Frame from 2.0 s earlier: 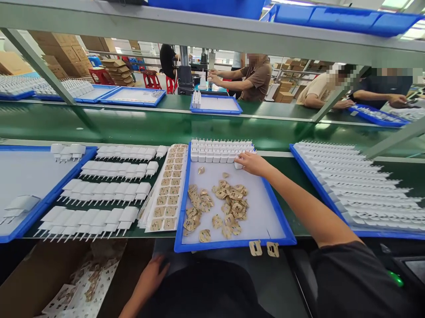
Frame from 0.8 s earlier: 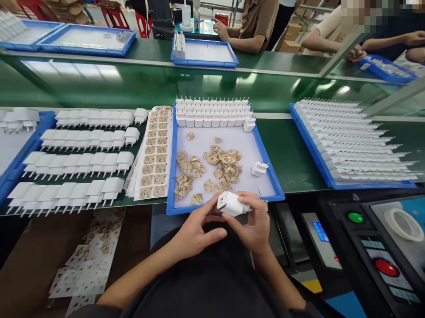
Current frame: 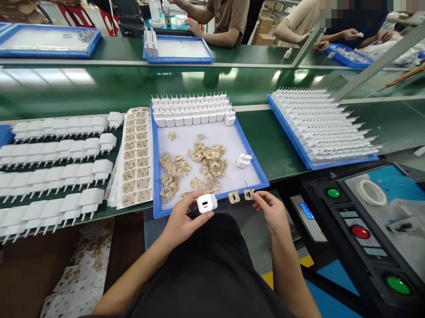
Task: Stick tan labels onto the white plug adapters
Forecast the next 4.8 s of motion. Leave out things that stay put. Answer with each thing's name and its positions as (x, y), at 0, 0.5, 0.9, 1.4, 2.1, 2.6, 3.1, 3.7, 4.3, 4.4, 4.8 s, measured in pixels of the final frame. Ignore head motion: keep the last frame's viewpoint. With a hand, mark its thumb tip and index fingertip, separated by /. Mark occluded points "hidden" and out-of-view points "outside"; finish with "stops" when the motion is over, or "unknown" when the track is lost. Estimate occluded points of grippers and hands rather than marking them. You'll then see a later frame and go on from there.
white plug adapter: (207, 203) (204, 199) (183, 202) (176, 200) (175, 199) (176, 197) (175, 198) (173, 199) (169, 199) stops
tan label: (249, 194) (234, 201) (190, 206) (181, 201) (179, 200) (178, 200) (178, 200) (177, 200) (172, 201) (171, 203) (170, 206)
left hand: (211, 211)/(210, 194) (208, 210)/(199, 193) (192, 212)/(187, 189) (180, 210)/(174, 191) (180, 208)/(173, 190) (181, 208)/(174, 192) (180, 206)/(173, 194) (179, 208)/(166, 198) (176, 205)/(165, 206) stops
right hand: (253, 194)/(253, 197) (241, 199)/(241, 202) (195, 202)/(199, 204) (189, 199)/(191, 199) (185, 199)/(188, 199) (184, 199)/(188, 199) (183, 195)/(187, 198) (185, 187)/(191, 188) (168, 203)/(167, 196) (170, 200)/(168, 197) (174, 198)/(168, 197)

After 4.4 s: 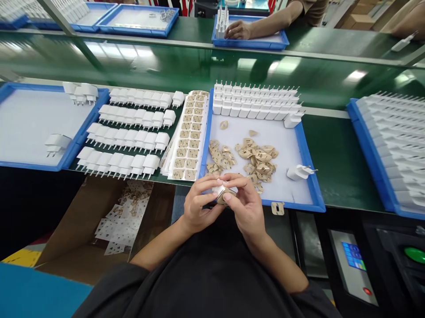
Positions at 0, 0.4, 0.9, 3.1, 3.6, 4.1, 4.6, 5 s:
white plug adapter: (222, 192) (222, 193) (216, 189) hidden hidden hidden (56, 143) (56, 143)
white plug adapter: (299, 172) (299, 172) (299, 172) (299, 172) (302, 172) (273, 191) (229, 196) (229, 199)
tan label: (225, 196) (224, 198) (226, 208) hidden hidden hidden hidden hidden
tan label: (278, 208) (278, 208) (278, 208) (278, 208) (292, 220) (281, 220) (236, 221) (239, 204)
left hand: (226, 199)/(220, 199) (224, 200)/(219, 200) (221, 199)/(212, 186) unknown
right hand: (224, 193)/(225, 189) (227, 192)/(225, 190) (236, 198)/(236, 200) (292, 210)/(289, 202) (294, 217)/(290, 220) (292, 217)/(295, 218) (244, 210)/(246, 211) (245, 195)/(247, 194)

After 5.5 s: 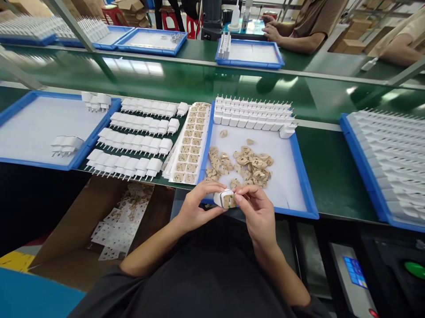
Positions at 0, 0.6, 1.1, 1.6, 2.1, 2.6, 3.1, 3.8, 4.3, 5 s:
white plug adapter: (224, 199) (211, 196) (213, 201) (213, 204) (212, 198) (212, 198) (211, 198) (212, 193) (216, 197) (221, 189)
tan label: (229, 201) (229, 197) (228, 196) (228, 201) (227, 190) (227, 189) (227, 192) (222, 187) (227, 184) (229, 193)
left hand: (227, 208)/(225, 193) (213, 192)/(216, 189) (231, 201)/(225, 201) (229, 205)/(226, 204) (227, 193)/(225, 195) (227, 192)/(228, 193) (226, 191)/(225, 195) (213, 176)/(221, 185) (217, 181)/(227, 186) (223, 199)/(222, 183)
right hand: (237, 195)/(239, 196) (240, 192)/(241, 193) (237, 194)/(238, 194) (234, 193)/(235, 193) (241, 198)/(239, 192) (232, 194)/(230, 191) (230, 197)/(229, 199) (251, 180)/(251, 180) (236, 184)/(236, 186) (234, 194)/(233, 193)

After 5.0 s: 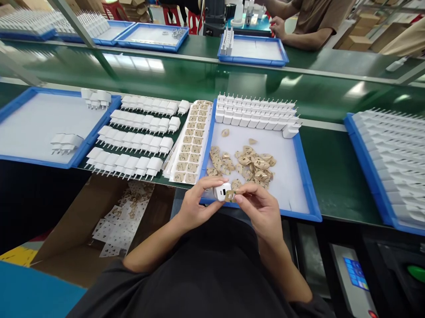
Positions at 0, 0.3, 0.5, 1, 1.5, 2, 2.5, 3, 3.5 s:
tan label: (230, 195) (227, 197) (226, 196) (225, 196) (225, 195) (223, 194) (223, 189) (222, 192) (224, 197)
left hand: (224, 201)/(224, 184) (226, 199)/(227, 185) (226, 199)/(227, 185) (225, 198)/(226, 185) (224, 197)/(227, 184) (221, 196)/(227, 185) (221, 196)/(221, 183) (222, 195)/(220, 190) (224, 197)/(222, 200)
right hand: (236, 196)/(235, 195) (233, 196)/(231, 196) (232, 197)/(230, 197) (231, 197)/(230, 197) (230, 194)/(229, 195) (229, 191)/(229, 193) (226, 193)/(231, 178) (229, 191)/(226, 183) (228, 191)/(228, 190)

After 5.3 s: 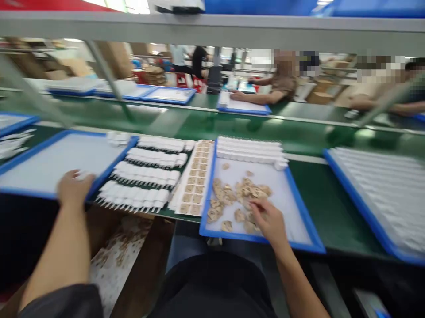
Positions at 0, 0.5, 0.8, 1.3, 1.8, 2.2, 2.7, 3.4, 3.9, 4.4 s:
sheet of tan labels: (197, 178) (197, 178) (197, 178) (197, 178) (197, 178) (194, 171) (196, 170) (216, 210) (217, 195) (218, 194)

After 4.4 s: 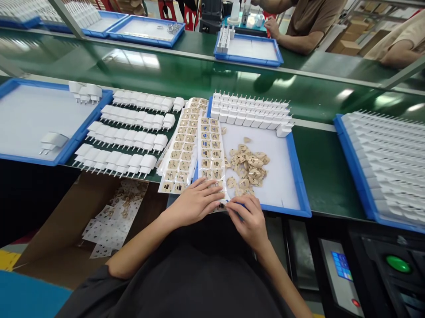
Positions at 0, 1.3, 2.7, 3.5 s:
white plug adapter: (215, 114) (220, 147) (202, 188) (202, 188)
tan label: (222, 207) (238, 201) (204, 190) (203, 190)
left hand: (219, 204)/(226, 195) (220, 149)/(213, 132) (207, 198)/(204, 181) (206, 197)/(205, 182)
right hand: (231, 208)/(227, 208) (241, 202)/(240, 203) (213, 184)/(212, 185) (208, 185)/(209, 185)

